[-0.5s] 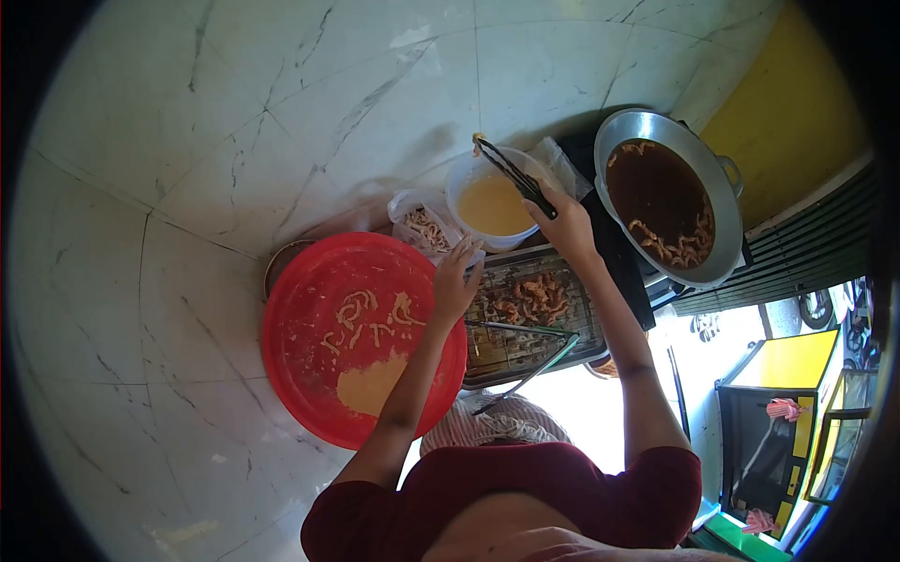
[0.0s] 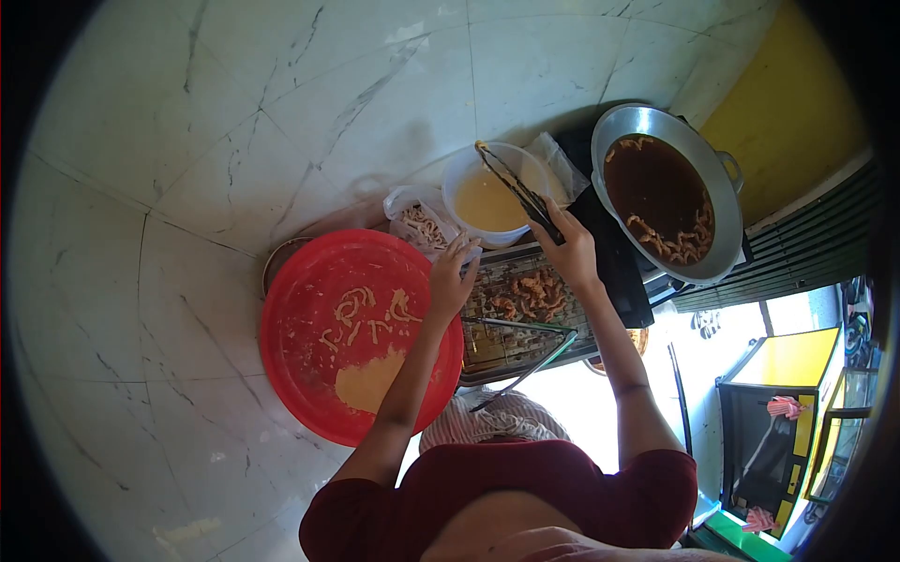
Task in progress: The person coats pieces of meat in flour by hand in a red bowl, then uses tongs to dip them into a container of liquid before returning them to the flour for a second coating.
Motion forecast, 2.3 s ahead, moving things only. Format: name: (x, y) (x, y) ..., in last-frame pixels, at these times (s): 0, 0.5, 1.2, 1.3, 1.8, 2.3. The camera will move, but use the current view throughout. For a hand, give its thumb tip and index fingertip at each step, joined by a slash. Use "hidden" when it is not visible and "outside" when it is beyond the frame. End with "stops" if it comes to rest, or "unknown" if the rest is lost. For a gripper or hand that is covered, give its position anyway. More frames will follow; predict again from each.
black tongs: (523, 194) (499, 191) (514, 181) (520, 182) (522, 221) (522, 224)
battered meat strip: (481, 148) (478, 153) (474, 161) (480, 167) hidden hidden
right hand: (538, 226)/(547, 197) (505, 206)/(513, 197) (526, 205)/(538, 181) (535, 212)/(549, 192) (530, 248)/(543, 230) (530, 250)/(543, 231)

